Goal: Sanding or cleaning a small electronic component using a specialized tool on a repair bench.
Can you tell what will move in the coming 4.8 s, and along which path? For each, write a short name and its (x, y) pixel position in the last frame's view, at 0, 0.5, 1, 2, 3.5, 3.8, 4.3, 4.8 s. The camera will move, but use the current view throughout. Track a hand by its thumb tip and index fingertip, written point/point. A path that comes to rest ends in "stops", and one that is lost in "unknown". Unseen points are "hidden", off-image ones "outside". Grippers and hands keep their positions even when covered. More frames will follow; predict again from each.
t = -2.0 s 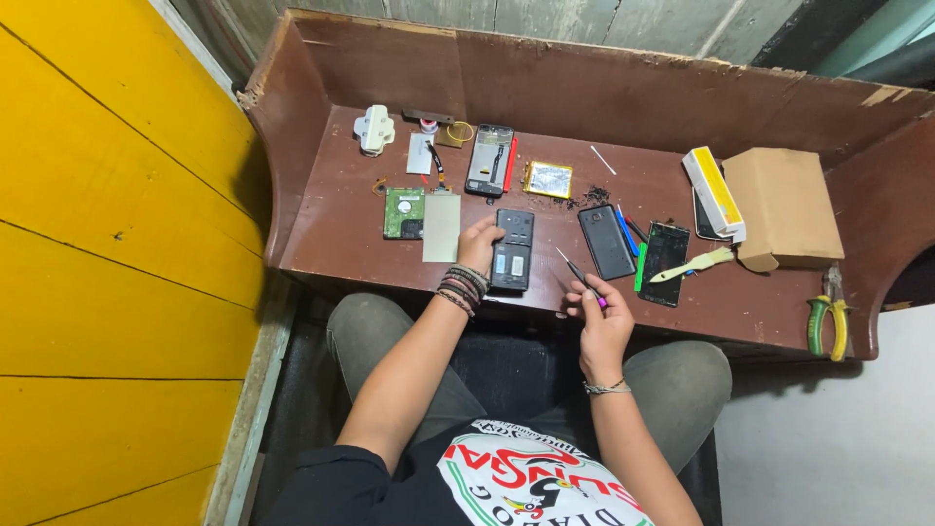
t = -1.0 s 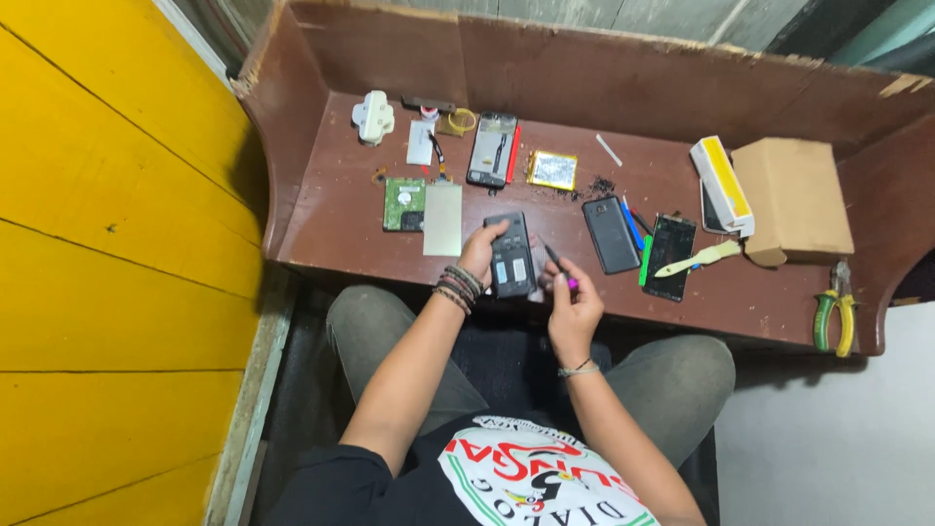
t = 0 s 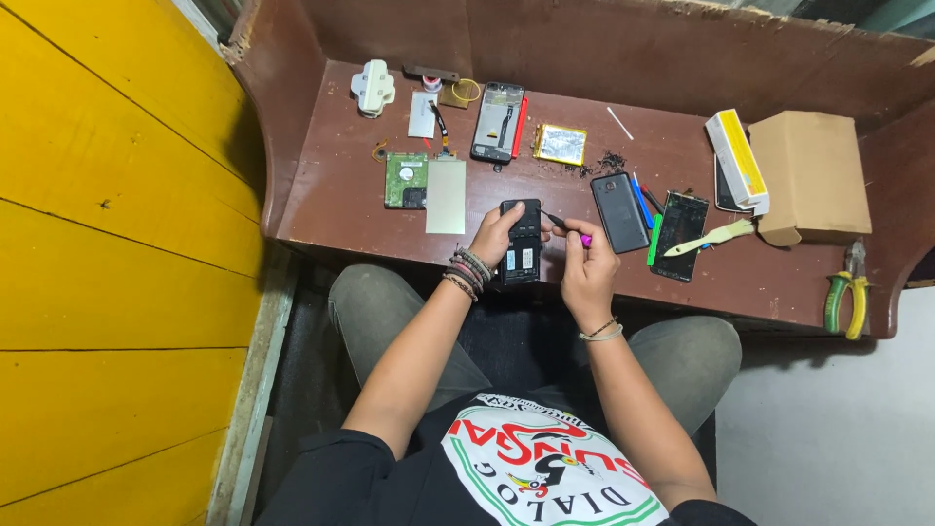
black smartphone with exposed back and white labels: (520, 241) (521, 243) (522, 245) (523, 217) stops
small screwdriver with magenta cap: (565, 228) (567, 223) (571, 226) (578, 196) stops
left hand: (526, 205)/(544, 203) (527, 207)/(543, 211) (527, 207)/(545, 208) (506, 167)/(550, 179) (518, 164)/(551, 187) stops
right hand: (577, 234)/(568, 224) (579, 230)/(570, 222) (583, 229)/(575, 222) (590, 200)/(583, 196) (574, 194)/(584, 184) (579, 196)/(579, 189) (581, 186)/(580, 178) (573, 193)/(568, 185)

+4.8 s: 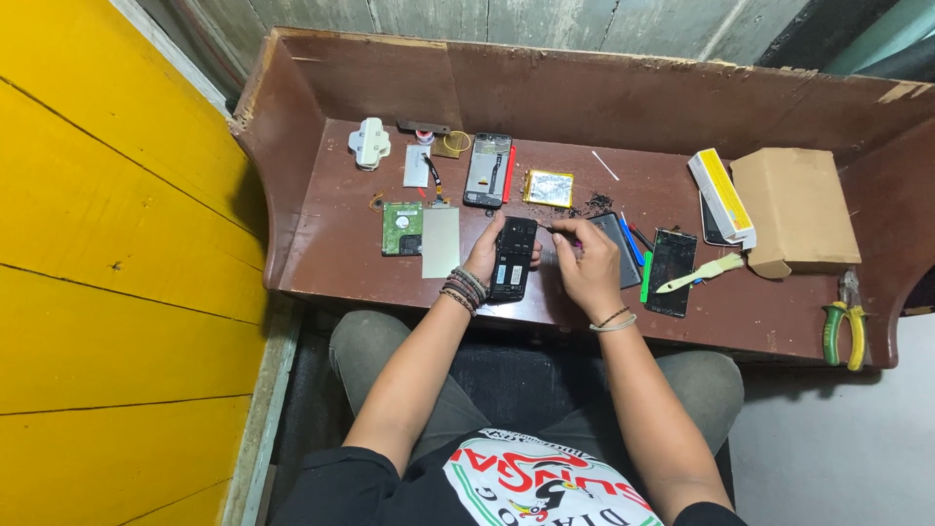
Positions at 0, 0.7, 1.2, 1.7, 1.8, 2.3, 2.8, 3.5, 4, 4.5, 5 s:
right hand: (558, 234)/(553, 227) (565, 227)/(559, 216) (564, 231)/(560, 222) (563, 237)/(563, 225) (565, 233)/(565, 225) (568, 235)/(568, 227) (567, 237)/(568, 227) (572, 236)/(572, 226) (571, 235)/(573, 225) (567, 235)/(571, 221) (579, 234)/(580, 223)

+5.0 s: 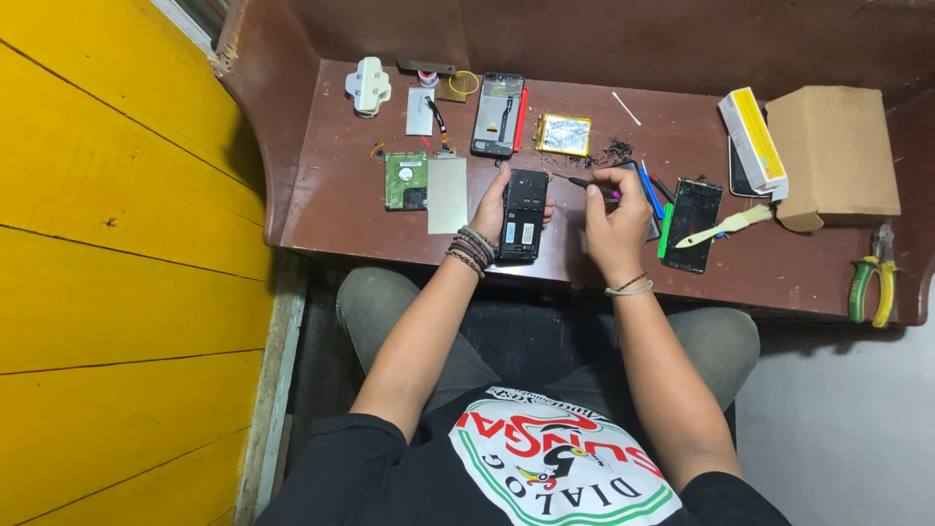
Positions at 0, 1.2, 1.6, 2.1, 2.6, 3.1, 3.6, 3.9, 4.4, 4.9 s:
black smartphone with exposed back and white labels: (522, 216) (558, 244) (570, 258) (570, 258) (570, 258) (570, 258) (570, 258) (570, 258) (560, 265) (555, 273)
small screwdriver with magenta cap: (586, 184) (654, 219) (660, 225) (670, 226) (677, 226) (685, 234) (695, 237) (676, 244) (590, 236) (589, 236)
left hand: (506, 161)/(551, 178) (563, 211)/(547, 192) (563, 213)/(548, 199) (599, 196)/(596, 178) (633, 200)/(636, 189) (630, 201)/(625, 201) (633, 204)/(627, 198) (597, 208)/(593, 193) (562, 285)/(555, 217) (566, 292)/(556, 217)
right hand: (594, 188)/(596, 176) (650, 216)/(657, 206) (657, 223)/(664, 214) (676, 227)/(683, 218) (684, 229)/(691, 220) (689, 235)/(696, 227) (698, 241)/(705, 235) (670, 239)/(673, 233) (579, 262)/(584, 239) (570, 263)/(583, 239)

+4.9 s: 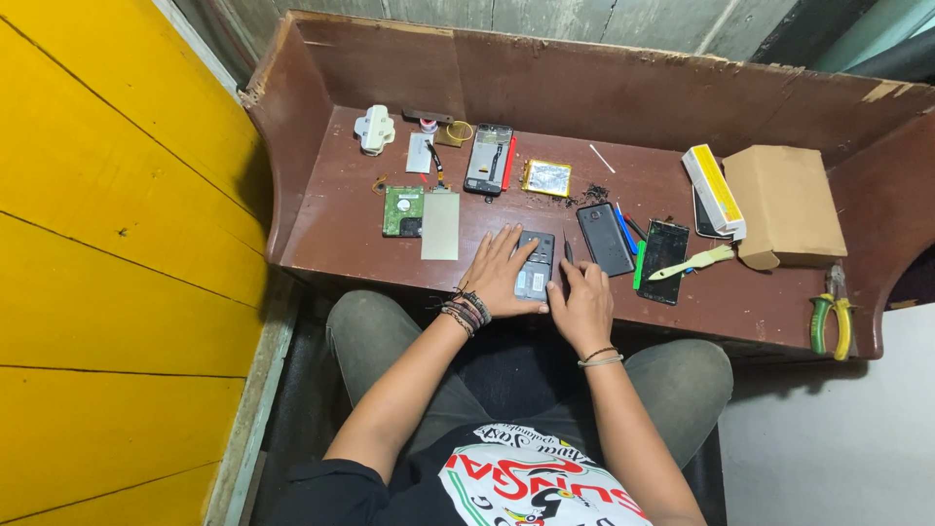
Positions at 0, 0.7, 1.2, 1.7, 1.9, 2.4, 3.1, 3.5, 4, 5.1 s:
black smartphone with exposed back and white labels: (533, 267) (534, 283) (536, 285) (536, 282) (538, 271) (538, 210) (524, 208) (517, 207) (511, 210) (532, 206)
pale yellow-green cleaning brush: (692, 263) (692, 263) (692, 263) (692, 263) (692, 263) (692, 263) (698, 262) (715, 262) (622, 219) (567, 225)
left hand: (547, 310)/(539, 241) (544, 316)/(538, 240) (543, 311)/(539, 243) (549, 309)/(531, 235) (551, 298)/(518, 220) (524, 216)/(518, 184) (523, 214)/(521, 188) (519, 215)/(519, 187) (504, 209)/(502, 190) (506, 201)/(515, 186)
right hand: (551, 285)/(564, 263) (552, 294)/(561, 279) (547, 295)/(557, 285) (555, 283)/(559, 272) (554, 270)/(558, 260) (594, 238)/(595, 224) (704, 270)/(703, 254) (702, 249)/(716, 247) (601, 207)/(611, 186) (544, 217)/(535, 208)

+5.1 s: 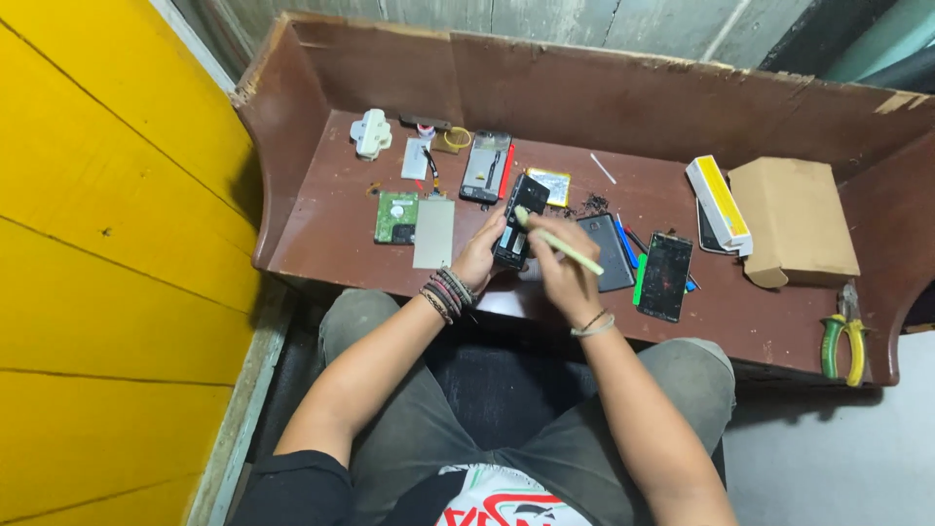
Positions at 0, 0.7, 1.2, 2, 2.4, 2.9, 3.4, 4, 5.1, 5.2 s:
black smartphone with exposed back and white labels: (520, 221) (520, 216) (516, 215) (500, 204) (501, 205) (519, 217) (517, 215) (502, 199) (514, 212) (520, 216)
pale yellow-green cleaning brush: (558, 241) (571, 236) (544, 252) (579, 240) (590, 235) (597, 237) (625, 230) (581, 250) (612, 235) (607, 239)
left hand: (499, 215)/(510, 199) (500, 215)/(517, 204) (486, 215)/(496, 201) (487, 210)/(494, 193) (483, 209)/(491, 192) (498, 219)/(511, 201) (484, 207)/(516, 192) (456, 199)/(502, 185) (475, 202)/(518, 189) (481, 205)/(522, 193)
right hand: (534, 232)/(525, 223) (538, 234)/(532, 219) (518, 255)/(509, 242) (550, 239)/(544, 224) (563, 231)/(558, 219) (570, 225)/(565, 212) (601, 215)/(601, 200) (552, 246)/(548, 238) (589, 226)/(585, 214) (579, 228)/(575, 216)

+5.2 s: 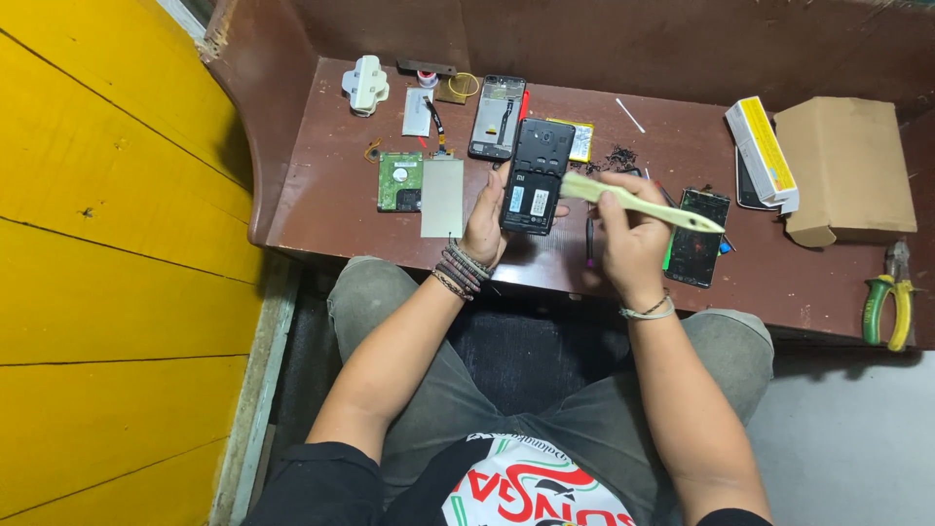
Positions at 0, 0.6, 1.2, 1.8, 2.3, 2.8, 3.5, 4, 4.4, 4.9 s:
black smartphone with exposed back and white labels: (536, 177) (540, 187) (545, 191) (545, 191) (547, 193) (553, 190) (550, 179) (536, 183) (522, 174) (533, 191)
pale yellow-green cleaning brush: (640, 205) (610, 219) (629, 198) (663, 189) (656, 191) (673, 189) (656, 203) (628, 210) (591, 224) (593, 228)
left hand: (492, 166)/(539, 150) (501, 170)/(542, 153) (514, 178)/(550, 164) (547, 195)/(553, 174) (548, 202)/(556, 176) (542, 204)/(556, 179) (528, 198)/(545, 172) (527, 186)/(536, 162) (506, 168)/(521, 150) (518, 177)/(534, 160)
right hand: (605, 190)/(601, 176) (582, 199)/(578, 186) (603, 183)/(600, 170) (636, 170)/(635, 152) (631, 171)/(631, 155) (647, 172)/(646, 157) (628, 184)/(629, 164) (600, 191)/(598, 171) (563, 216)/(550, 204) (562, 217)/(548, 205)

